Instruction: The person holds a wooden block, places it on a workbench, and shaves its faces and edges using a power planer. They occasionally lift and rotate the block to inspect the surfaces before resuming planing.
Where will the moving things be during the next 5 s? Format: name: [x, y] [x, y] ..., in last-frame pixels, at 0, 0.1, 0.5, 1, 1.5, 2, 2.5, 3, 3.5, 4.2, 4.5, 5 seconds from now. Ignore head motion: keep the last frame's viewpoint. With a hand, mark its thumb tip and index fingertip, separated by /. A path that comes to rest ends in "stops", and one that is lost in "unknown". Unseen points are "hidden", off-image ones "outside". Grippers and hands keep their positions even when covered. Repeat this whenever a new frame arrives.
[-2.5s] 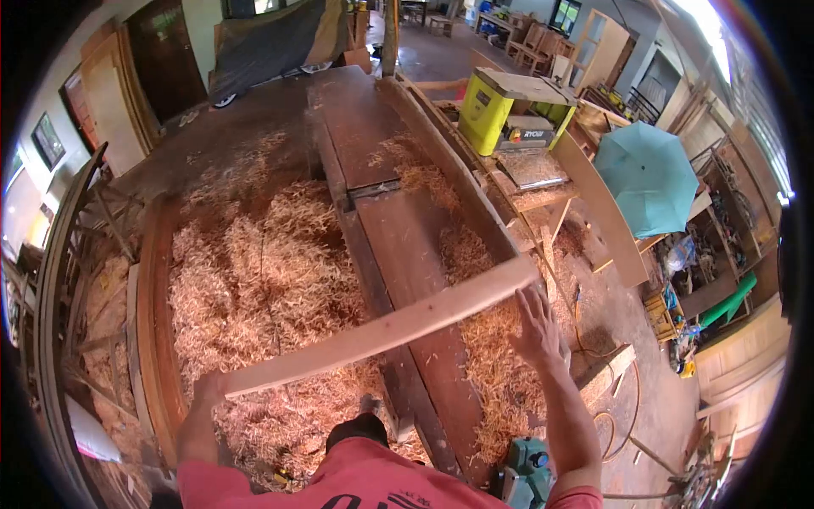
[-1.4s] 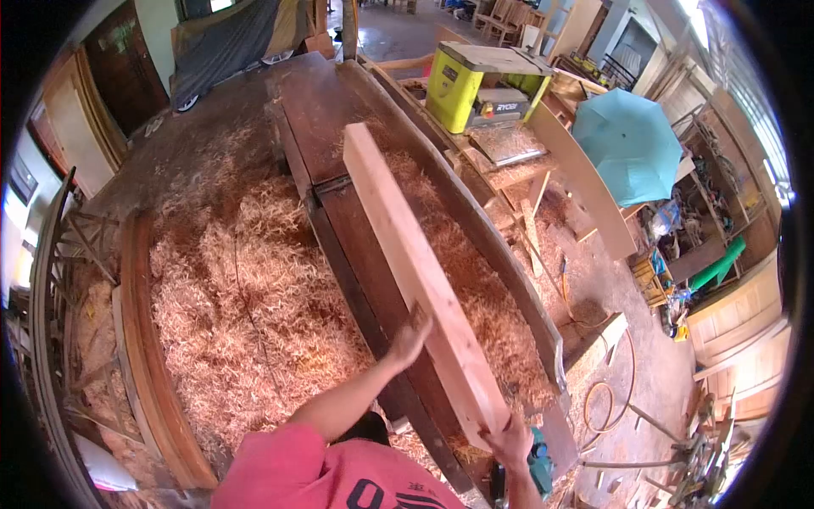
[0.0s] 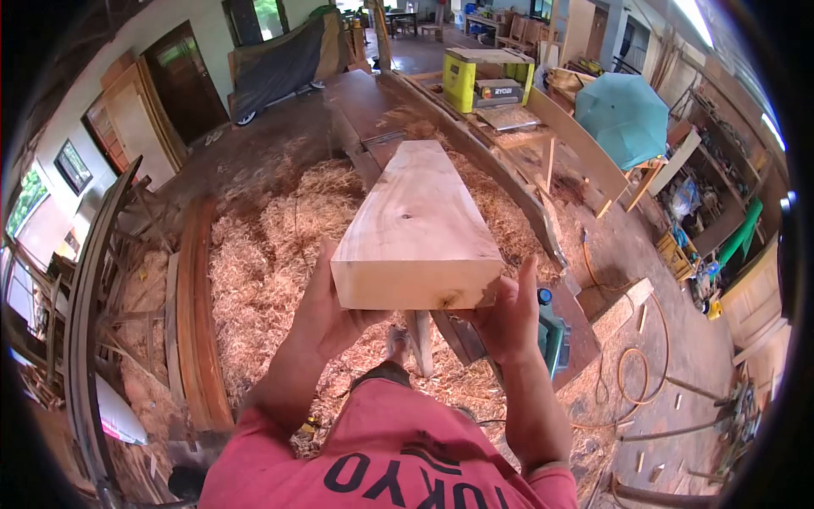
long wooden block: [417, 223] [420, 221] [417, 205] [438, 236] [449, 229] [460, 225] [458, 214] [458, 214] [454, 211] [458, 243] [457, 231] [452, 202]
teal handheld power planer: [549, 333] [549, 333] [549, 333] [549, 333] [549, 333] [534, 345] [532, 380] [484, 375] [468, 264] [476, 366] [470, 309] [466, 255]
left hand: [313, 241]/[378, 245] [313, 239]/[380, 243] [312, 210]/[380, 220] [408, 311]/[426, 313] [470, 272]/[447, 248] [472, 249]/[452, 228] [497, 277]/[504, 271] [489, 321]/[489, 312] [453, 188]/[448, 163] [451, 184]/[446, 164] [448, 179]/[446, 166] [445, 177]/[441, 163]
right hand: [536, 254]/[454, 260] [539, 254]/[455, 260] [564, 240]/[460, 244] [499, 306]/[468, 312] [461, 370]/[487, 348] [541, 340]/[558, 331] [532, 394]/[539, 386] [481, 387]/[490, 380] [458, 242]/[466, 240] [485, 366]/[485, 383] [471, 304]/[476, 306] [471, 222]/[471, 239]

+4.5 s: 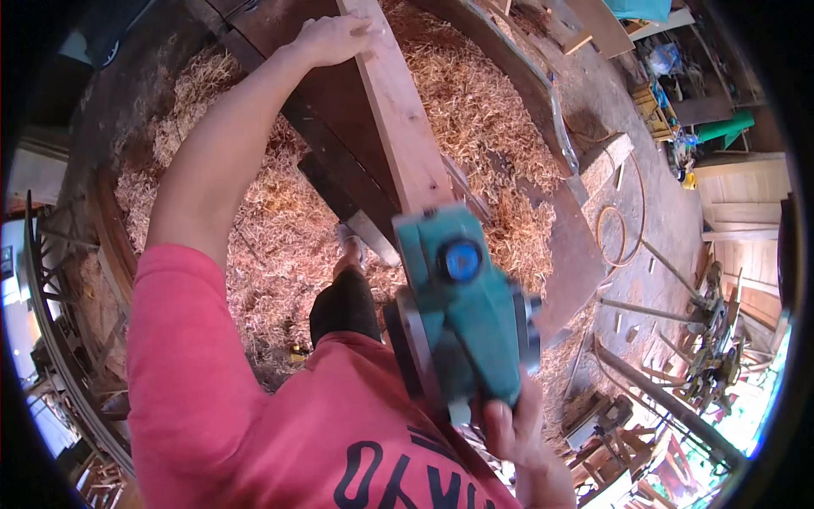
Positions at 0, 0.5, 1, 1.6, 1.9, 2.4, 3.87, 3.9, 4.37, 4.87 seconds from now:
long wooden block: [407, 134] [388, 80] [410, 149] [427, 205] [392, 86] [393, 99] [373, 40] [371, 36] [389, 84] [369, 29]
teal handheld power planer: [460, 312] [455, 236] [481, 383] [387, 38] [460, 206] [475, 353] [430, 186] [421, 154] outside [413, 121]
left hand: [375, 45]/[366, 18] [367, 41]/[354, 15] [361, 37]/[358, 38] [318, 45]/[357, 44] [352, 37]/[382, 49] [338, 40]/[349, 51] [340, 18]/[338, 6] [340, 18]/[339, 6] [343, 29]/[343, 27] outside
right hand: [479, 404]/[483, 376] [477, 252]/[470, 262] [512, 471]/[500, 444] outside/[384, 6] [480, 235]/[475, 247] [513, 445]/[494, 435] [427, 252]/[449, 237] [419, 208]/[439, 195] outside [421, 125]/[431, 149]

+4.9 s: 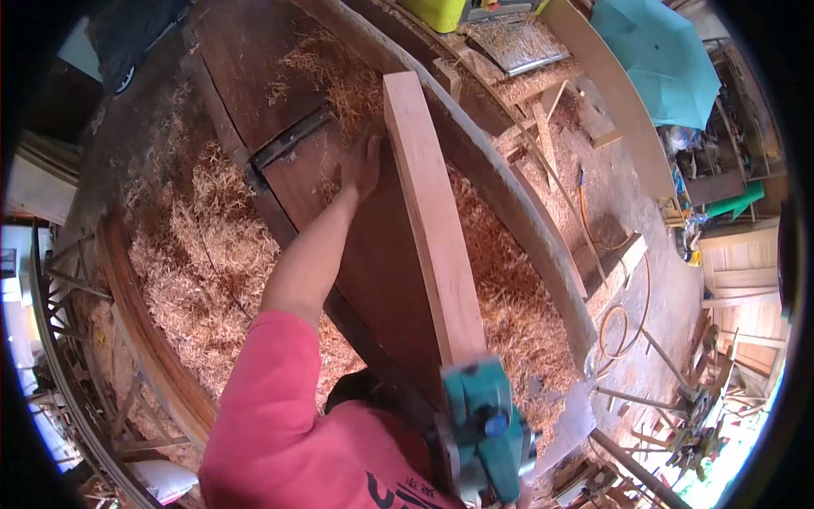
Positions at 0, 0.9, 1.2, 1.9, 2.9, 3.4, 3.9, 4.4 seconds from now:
long wooden block: [441, 248] [457, 321] [445, 269] [420, 163] [422, 192] [456, 313] [475, 404] [487, 483]
teal handheld power planer: [486, 435] [411, 101] [400, 70] [451, 241] [477, 275] outside [549, 447] [540, 487]
left hand: [373, 138]/[368, 124] [385, 111]/[388, 107] [386, 111]/[389, 107] [382, 107]/[387, 104] [383, 111]/[386, 115] [422, 223]/[434, 206] [459, 473]/[447, 439] outside/[472, 507]
right hand: [497, 494]/[497, 482] [440, 75]/[432, 117] [412, 38]/[413, 65] [462, 309]/[472, 292] [483, 359]/[497, 328] outside [555, 453]/[560, 443] outside

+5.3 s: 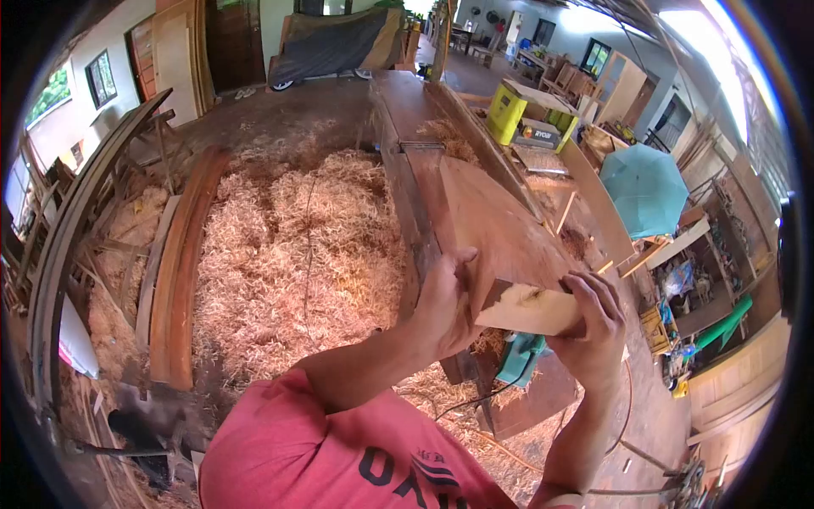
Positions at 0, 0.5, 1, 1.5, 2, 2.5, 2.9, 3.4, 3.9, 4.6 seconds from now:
long wooden block: [502, 248] [506, 259] [455, 264] [464, 267] [482, 294] [487, 286] [485, 286] [492, 278] [489, 236] [483, 213]
left hand: [470, 250]/[506, 255] [472, 253]/[504, 257] [451, 372]/[428, 330] [418, 351]/[432, 361] [405, 300]/[440, 304] [411, 272]/[454, 281] [398, 264]/[448, 276] [413, 248]/[466, 270] [425, 208]/[467, 227] [439, 182]/[469, 201]
right hand: [555, 329]/[569, 280] [547, 325]/[560, 280] [421, 400]/[450, 374] [427, 393]/[455, 382] [491, 410]/[496, 367] [504, 382]/[506, 361] [505, 382]/[506, 362] [593, 371]/[514, 337] [605, 326]/[514, 292] [596, 281]/[514, 259]

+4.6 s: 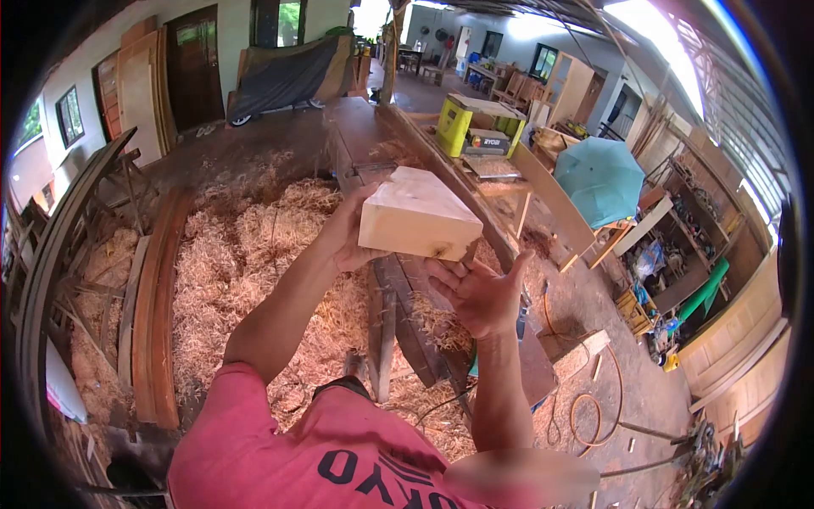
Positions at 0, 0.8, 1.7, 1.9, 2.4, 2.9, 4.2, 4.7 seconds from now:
long wooden block: [420, 210] [431, 244] [438, 234] [438, 234] [433, 244] [439, 321] [421, 185] [427, 215]
teal handheld power planer: [519, 324] [519, 324] [497, 341] [465, 370] [444, 340] [433, 222] [427, 203] [441, 231]
left hand: [371, 184]/[403, 199] [444, 289]/[427, 262] [467, 279]/[470, 269] [472, 337]/[469, 328] [438, 228]/[438, 202] [432, 190]/[422, 197] [394, 217]/[409, 225] [400, 216]/[418, 230]
right hand: [532, 252]/[450, 244] [435, 367]/[458, 348] [503, 365]/[506, 357] [473, 403]/[476, 392] [444, 366]/[453, 362] [433, 208]/[437, 217] [435, 190]/[433, 202] [444, 229]/[444, 240]

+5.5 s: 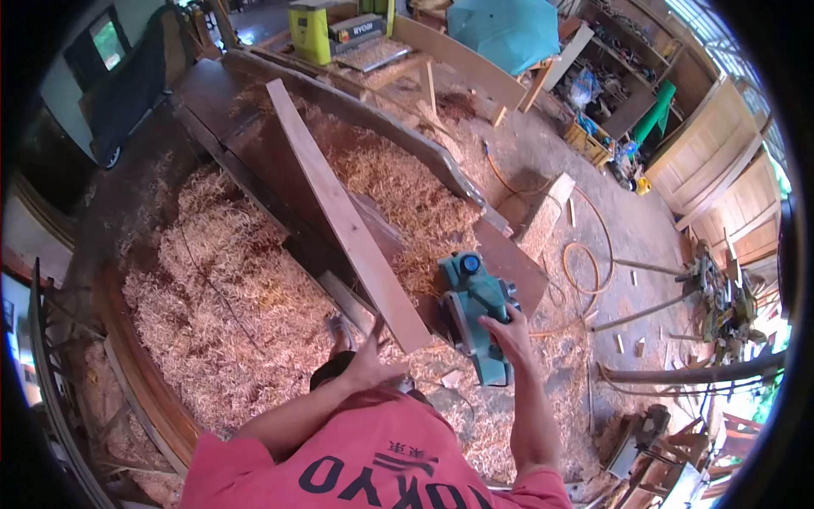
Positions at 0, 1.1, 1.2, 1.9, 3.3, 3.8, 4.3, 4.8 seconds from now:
long wooden block: [346, 223] [313, 265] [309, 253] [299, 214] [306, 235] [273, 223] [269, 213] [268, 201]
teal handheld power planer: [480, 313] [498, 373] stops
left hand: [403, 360]/[388, 321] [244, 379]/[295, 345] [230, 372]/[286, 336] [171, 366]/[251, 314] [233, 344]/[292, 318] [257, 353]/[322, 308] [160, 330]/[197, 271] [151, 315]/[193, 262]
right hand: [483, 319]/[488, 314] [471, 365]/[400, 352] [462, 370]/[395, 357] [401, 475]/[377, 452] [381, 424]/[379, 347] [329, 379]/[297, 321] [331, 329]/[344, 261] [318, 315]/[330, 247]

